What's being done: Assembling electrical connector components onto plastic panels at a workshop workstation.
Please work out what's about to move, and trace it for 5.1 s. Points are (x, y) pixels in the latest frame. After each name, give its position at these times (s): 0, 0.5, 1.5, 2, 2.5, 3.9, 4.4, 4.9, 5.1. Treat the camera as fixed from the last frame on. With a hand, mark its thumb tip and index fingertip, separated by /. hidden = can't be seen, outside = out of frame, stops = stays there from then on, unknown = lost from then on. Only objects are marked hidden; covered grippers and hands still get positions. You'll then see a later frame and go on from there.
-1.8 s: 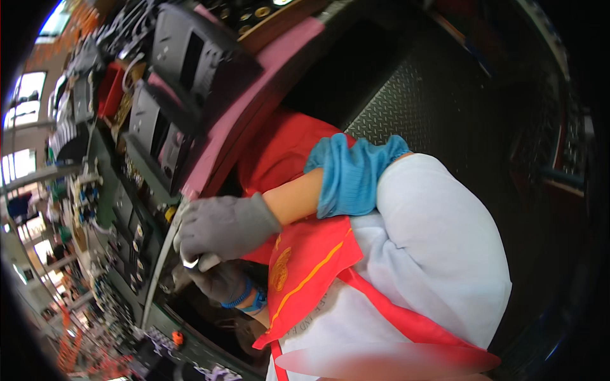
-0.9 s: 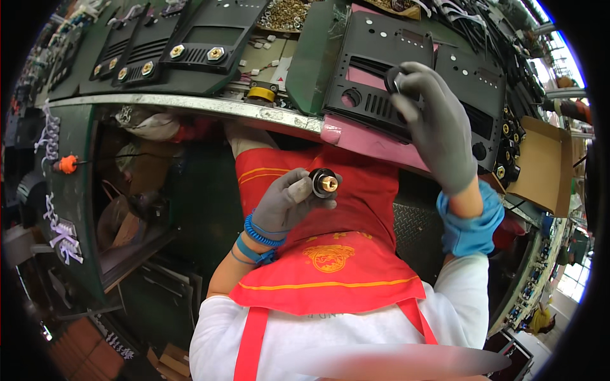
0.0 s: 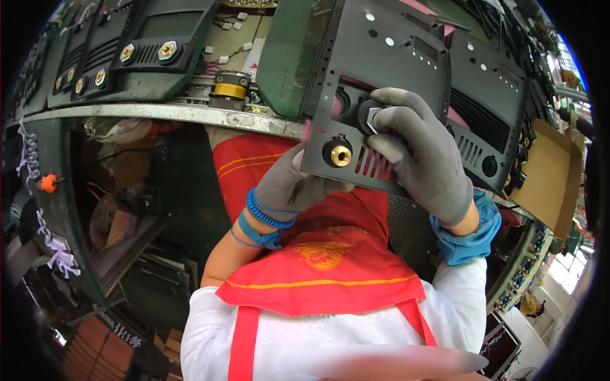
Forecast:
black plastic panel: (381, 93) (384, 92) (390, 85) (391, 88) (394, 91) (390, 98) (388, 96) (390, 97) (383, 95)
black and brass connector socket: (339, 153) (337, 150) (353, 145) (351, 147) (356, 148) (343, 152) (342, 149) (344, 150) (339, 147)
silver hex nut with black washer: (374, 118) (362, 135) (353, 145) (350, 146) (354, 147) (344, 150) (343, 146) (345, 148) (339, 147)
left hand: (303, 153)/(344, 140) (329, 165)/(345, 139) (313, 132)/(354, 134) (314, 131)/(355, 132) (315, 133)/(359, 135) (307, 134)/(350, 125) (304, 131)/(345, 121) (299, 132)/(344, 125) (294, 131)/(336, 122)
right hand: (380, 139)/(384, 120) (369, 153)/(366, 129) (368, 175)/(373, 143) (364, 171)/(361, 148) (356, 190)/(389, 155) (386, 150)/(356, 108) (374, 160)/(353, 111) (361, 159)/(340, 119) (378, 166)/(370, 138)

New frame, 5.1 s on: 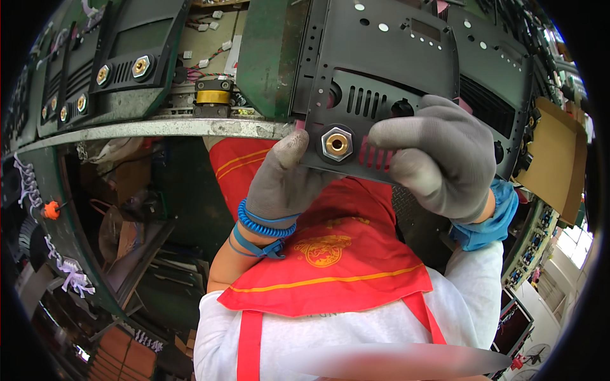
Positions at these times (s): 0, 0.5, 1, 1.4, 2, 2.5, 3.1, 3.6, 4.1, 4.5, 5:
black plastic panel: (381, 84) (362, 77) (366, 79) (366, 79) (366, 79) (366, 79) (366, 79) (356, 87) (299, 86) (247, 63) (281, 125)
black and brass connector socket: (336, 144) (295, 132) (296, 121) (299, 128) (299, 128) (299, 128) (299, 128) (293, 136) (254, 159) (240, 139) (227, 187)
silver hex nut with black washer: (336, 144) (295, 132) (296, 121) (299, 128) (299, 128) (299, 128) (299, 128) (293, 136) (254, 159) (240, 139) (227, 187)
black and brass connector socket: hidden hidden (560, 157) (386, 184) (341, 180) (332, 193) (322, 198) (300, 179) (300, 174) (291, 193) (287, 192)
silver hex nut with black washer: hidden hidden hidden hidden (358, 187) (346, 197) (314, 88) (312, 76) (307, 185) (290, 78) (263, 184)
left hand: (286, 133)/(331, 119) (276, 129)/(285, 132) (280, 106)/(265, 72) (372, 214)/(388, 194) (307, 190)/(317, 172) (295, 184)/(330, 166) (268, 199)/(325, 180) (254, 175)/(303, 167) (264, 163)/(311, 150) (249, 192)/(300, 176) (314, 186)/(304, 159)
right hand: (378, 172)/(368, 141) (555, 123)/(556, 109) (552, 150)/(569, 150) (389, 219)/(385, 141) (355, 256)/(333, 270) (351, 226)/(356, 210) (392, 145)/(391, 124) (334, 80)/(327, 72) (328, 200)/(312, 179) (308, 92)/(306, 72) (287, 203)/(283, 191)

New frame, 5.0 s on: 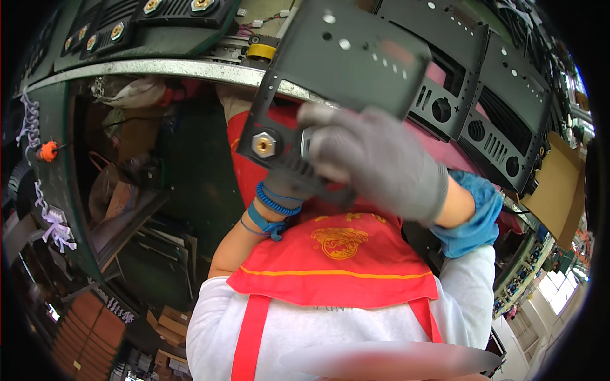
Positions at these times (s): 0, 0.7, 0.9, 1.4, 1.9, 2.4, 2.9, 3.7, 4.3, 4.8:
black plastic panel: (334, 93) (316, 100) (310, 102) (353, 85) (382, 79) (389, 73) (390, 73) (357, 34) outside outside
black and brass connector socket: (263, 145) (245, 143) (242, 145) (265, 120) (306, 99) (328, 103) (328, 102) (294, 66) outside outside
silver hex nut with black washer: (263, 145) (245, 143) (242, 145) (265, 120) (306, 99) (328, 103) (328, 102) (294, 66) outside outside
black and brass connector socket: (316, 166) (305, 170) (308, 180) (334, 168) (376, 151) (402, 144) (403, 144) (385, 109) hidden hidden
silver hex nut with black washer: (309, 145) (311, 87) (315, 82) (355, 63) (384, 151) (408, 145) (410, 144) (388, 110) hidden hidden
left hand: (336, 170)/(334, 139) (297, 175)/(310, 164) (297, 179)/(305, 164) (296, 178)/(332, 154) (344, 113)/(371, 117) (371, 123)/(385, 116) (373, 153)/(378, 116) (342, 86)/(367, 91) (222, 28)/(191, 11) (134, 40)/(122, 33)
right hand: (324, 172)/(324, 158) (322, 104)/(323, 87) (326, 101)/(330, 80) (364, 83)/(366, 62) (394, 185)/(391, 153) (412, 168)/(414, 140) (406, 169)/(409, 136) (399, 134)/(397, 110) outside outside

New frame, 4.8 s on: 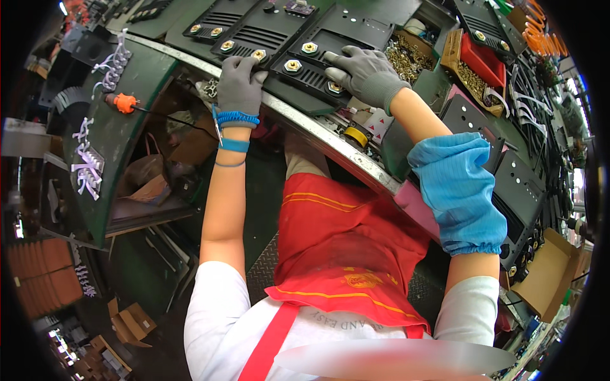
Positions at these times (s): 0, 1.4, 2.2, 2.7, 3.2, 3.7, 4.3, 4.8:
black plastic panel: (348, 40) (347, 39) (346, 45) (349, 48) (357, 68) stops
black and brass connector socket: hidden (335, 60) (329, 66) (334, 66) (347, 70) stops
silver hex nut with black washer: hidden (335, 60) (329, 66) (334, 66) (347, 70) stops
black and brass connector socket: hidden hidden hidden (551, 276) (444, 205) (432, 222) (412, 212) (413, 214)
left hand: (261, 71)/(254, 59) (316, 65)/(320, 61) (309, 67)/(318, 65) (317, 67)/(320, 62) (427, 230)/(442, 211) (419, 239)/(424, 223) (400, 213)/(408, 209) (397, 200)/(418, 209)
right hand: (329, 69)/(329, 54) (545, 262)/(560, 259) (519, 278)/(527, 261) (551, 283)/(559, 266) (470, 201)/(436, 183) (441, 222)/(431, 202) (412, 252)/(411, 248) (414, 246)/(430, 221)

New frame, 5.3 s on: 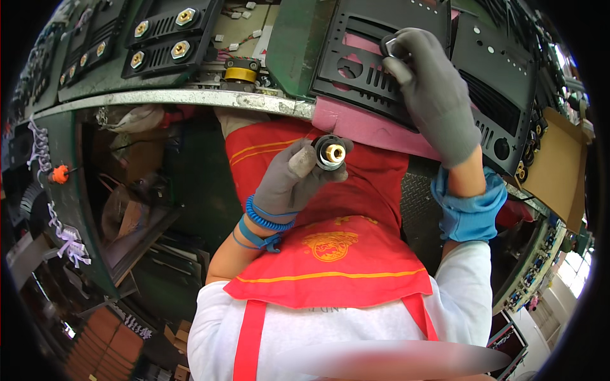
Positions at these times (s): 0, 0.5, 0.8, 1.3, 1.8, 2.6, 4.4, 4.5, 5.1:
black plastic panel: (383, 52) (375, 82) (373, 83) (369, 81) (375, 76) (374, 78) (350, 71) (351, 72) (366, 70)
black and brass connector socket: (332, 152) (342, 142) (341, 141) (338, 135) (342, 130) (342, 127) (292, 117) (292, 117) (314, 111)
silver hex nut with black washer: (392, 47) (371, 109) (370, 110) (367, 113) (342, 129) (342, 127) (292, 117) (292, 117) (314, 110)
black and brass connector socket: hidden hidden hidden hidden hidden hidden (532, 156) (532, 156) (465, 170)
left hand: (298, 145)/(332, 146) (308, 138)/(344, 134) (314, 145)/(346, 132) (287, 123)/(341, 119) (301, 117)/(344, 108) (302, 119)/(343, 108) (274, 91)/(272, 88) (272, 88)/(270, 84) (354, 159)/(379, 142)
right hand: (389, 62)/(401, 48) (374, 127)/(382, 110) (375, 131)/(379, 114) (373, 135)/(374, 118) (366, 147)/(348, 127) (365, 145)/(351, 127) (536, 142)/(544, 134) (532, 148)/(542, 142) (457, 186)/(475, 138)

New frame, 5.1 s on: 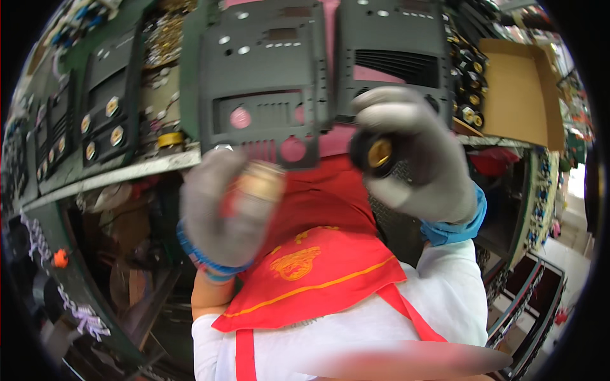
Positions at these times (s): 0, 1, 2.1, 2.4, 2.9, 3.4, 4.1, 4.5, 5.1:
black plastic panel: (259, 95) (259, 95) (268, 115) (259, 118) (252, 116) (258, 113) (260, 113) (257, 107) (117, 117)
black and brass connector socket: (223, 150) (223, 150) (225, 158) (219, 166) (216, 160) (223, 154) (224, 155) (221, 154) (91, 163)
silver hex nut with black washer: (223, 150) (223, 150) (225, 158) (219, 166) (216, 160) (223, 154) (224, 154) (221, 154) (91, 163)
black and brass connector socket: (376, 152) (253, 211) (303, 168) (298, 174) (292, 171) (299, 161) (300, 161) (233, 152) (142, 144)
silver hex nut with black washer: hidden (257, 214) (272, 121) (266, 120) (288, 171) (295, 162) (300, 161) (288, 162) (142, 144)
left hand: (262, 184)/(266, 164) (222, 229)/(242, 193) (272, 169)/(302, 155) (273, 185)/(289, 159) (253, 149)/(284, 142) (269, 151)/(292, 142) (269, 149)/(289, 142) (261, 153)/(285, 150) (100, 172)/(130, 163)
right hand: (381, 171)/(364, 116) (296, 142)/(277, 137) (285, 134)/(282, 121) (281, 136)/(276, 123) (314, 194)/(298, 170) (309, 179)/(297, 160) (322, 196)/(359, 163) (312, 173)/(289, 163) (473, 76)/(475, 60)

